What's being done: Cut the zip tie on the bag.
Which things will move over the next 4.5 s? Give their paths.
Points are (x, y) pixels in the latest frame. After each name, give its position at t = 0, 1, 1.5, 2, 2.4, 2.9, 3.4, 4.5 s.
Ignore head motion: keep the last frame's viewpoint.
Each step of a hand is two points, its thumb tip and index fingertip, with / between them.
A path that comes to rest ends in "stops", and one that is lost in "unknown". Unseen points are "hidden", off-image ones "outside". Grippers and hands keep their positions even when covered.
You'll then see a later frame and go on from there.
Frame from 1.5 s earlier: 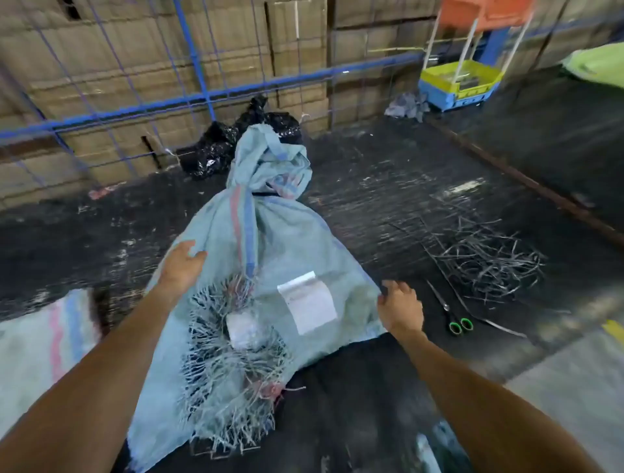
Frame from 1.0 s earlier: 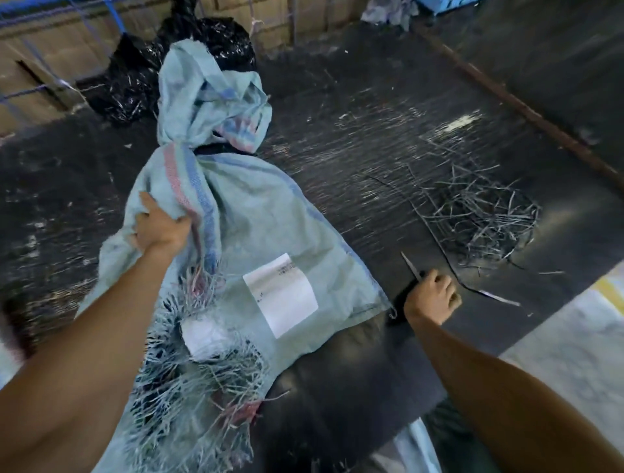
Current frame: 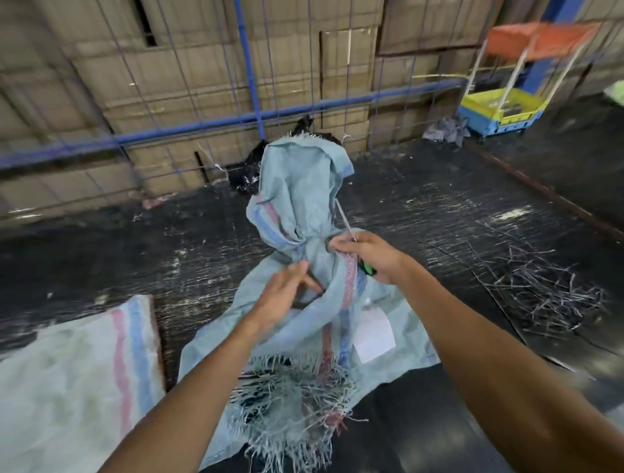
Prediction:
light blue woven sack: (307, 302) (363, 299) (334, 294) (322, 305) (328, 291) (321, 303) (321, 306) (319, 309)
green-handled scissors: (354, 241) (387, 190) (338, 216) (337, 219) (345, 182) (315, 227) (325, 220) (322, 221)
left hand: (312, 263)/(315, 291) (367, 207)/(373, 208) (310, 193)/(315, 201) (306, 194)/(279, 202) (312, 207)/(307, 193) (295, 217)/(290, 207) (297, 208)/(296, 206) (298, 208)/(289, 200)
right hand: (333, 248)/(328, 248) (351, 154)/(343, 170) (316, 210)/(318, 211) (331, 223)/(326, 208) (338, 199)/(339, 198) (312, 220)/(307, 248) (320, 212)/(312, 239) (320, 220)/(312, 243)

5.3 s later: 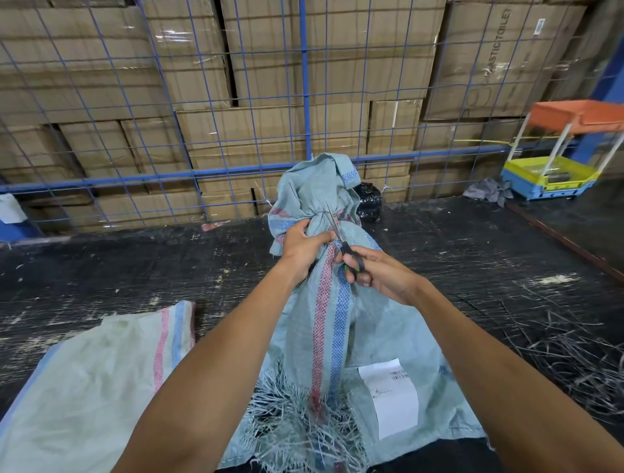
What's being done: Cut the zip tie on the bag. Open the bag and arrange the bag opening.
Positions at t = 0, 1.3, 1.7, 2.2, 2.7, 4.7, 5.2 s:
light blue woven sack: (336, 327) (350, 339) (376, 346) (377, 345) (363, 341) (354, 309) (346, 320)
green-handled scissors: (343, 245) (421, 293) (515, 418) (501, 407) (495, 400) hidden hidden
left hand: (334, 237)/(327, 227) (349, 256)/(339, 244) (408, 294)/(396, 278) (403, 292)/(387, 277) (382, 292)/(369, 277) (329, 199)/(339, 198) unknown
right hand: (346, 256)/(335, 258) (410, 304)/(410, 304) (523, 435)/(534, 434) (528, 426)/(522, 417) (511, 411)/(508, 410) (351, 246)/(350, 249) unknown

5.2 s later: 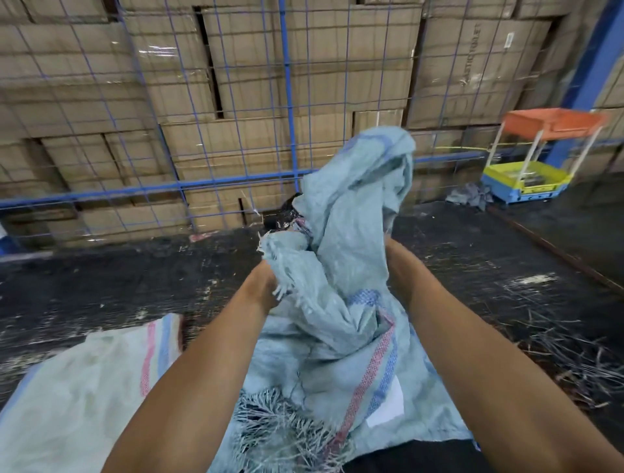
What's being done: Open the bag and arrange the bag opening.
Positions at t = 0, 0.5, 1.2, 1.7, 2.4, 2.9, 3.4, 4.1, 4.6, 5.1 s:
light blue woven sack: (330, 326) (324, 336) (357, 348) (339, 355) (352, 364) (339, 367) (336, 329) (335, 348) (338, 343) (339, 329)

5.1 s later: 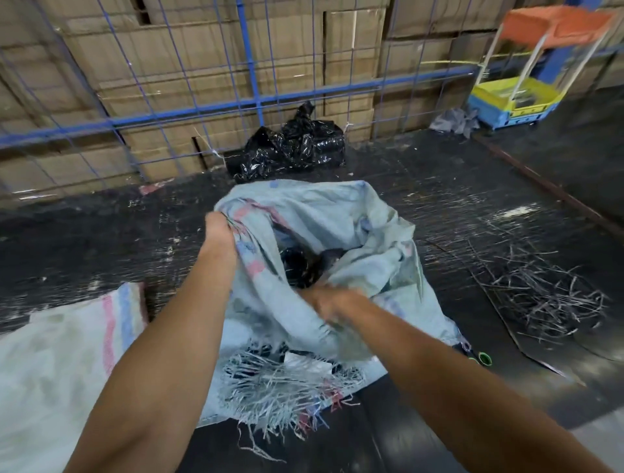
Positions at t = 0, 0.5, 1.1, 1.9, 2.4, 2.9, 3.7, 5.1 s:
light blue woven sack: (322, 293) (316, 300) (303, 314) (310, 321) (323, 256) (328, 292) (327, 280) (334, 306)
left hand: (225, 212)/(248, 209) (263, 308)/(290, 270) (253, 310)/(243, 312) (311, 339)/(313, 315) (295, 235)/(298, 217) (296, 275)/(291, 263) (283, 272)/(296, 254) (303, 279)/(313, 255)
right hand: (310, 308)/(296, 291) (294, 330)/(281, 304) (343, 264)/(359, 225) (368, 264)/(372, 252) (391, 201)/(391, 205) (350, 322)/(354, 309) (343, 244)/(334, 216) (344, 253)/(349, 223)

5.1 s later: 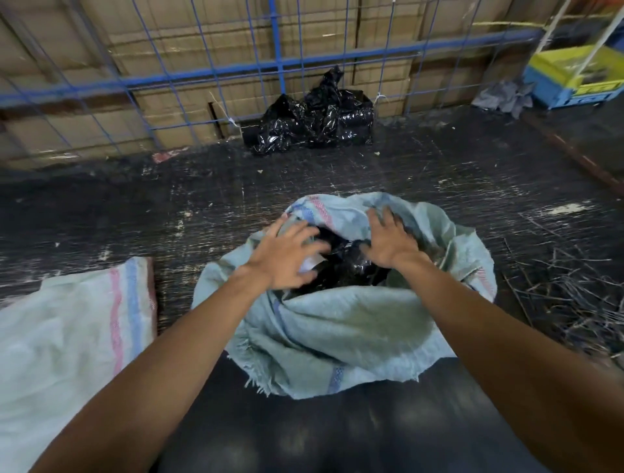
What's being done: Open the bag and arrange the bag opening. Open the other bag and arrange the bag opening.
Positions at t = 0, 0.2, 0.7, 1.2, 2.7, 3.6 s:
white striped woven sack: (68, 351) (68, 351) (68, 351) (68, 351) (75, 336) (100, 253)
left hand: (315, 273)/(329, 247) (255, 300)/(265, 277) (282, 341)/(296, 300) (233, 338)/(245, 336) outside outside
right hand: (363, 246)/(371, 213) (337, 305)/(323, 304) (402, 265)/(422, 239) (304, 280)/(303, 280) (77, 297)/(80, 291) (186, 177)/(201, 175)

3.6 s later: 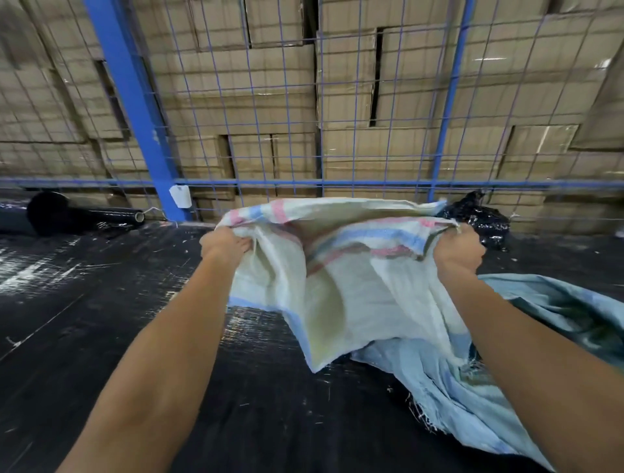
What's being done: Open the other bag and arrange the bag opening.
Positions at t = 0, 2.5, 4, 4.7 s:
white striped woven sack: (336, 273) (267, 300) (266, 354) (273, 309)
left hand: (229, 233)/(234, 233) (273, 193)/(286, 203) (275, 249)/(279, 226) (221, 158)/(229, 159)
right hand: (454, 230)/(453, 232) (339, 259)/(352, 223) (322, 253)/(317, 256) (364, 225)/(364, 203)

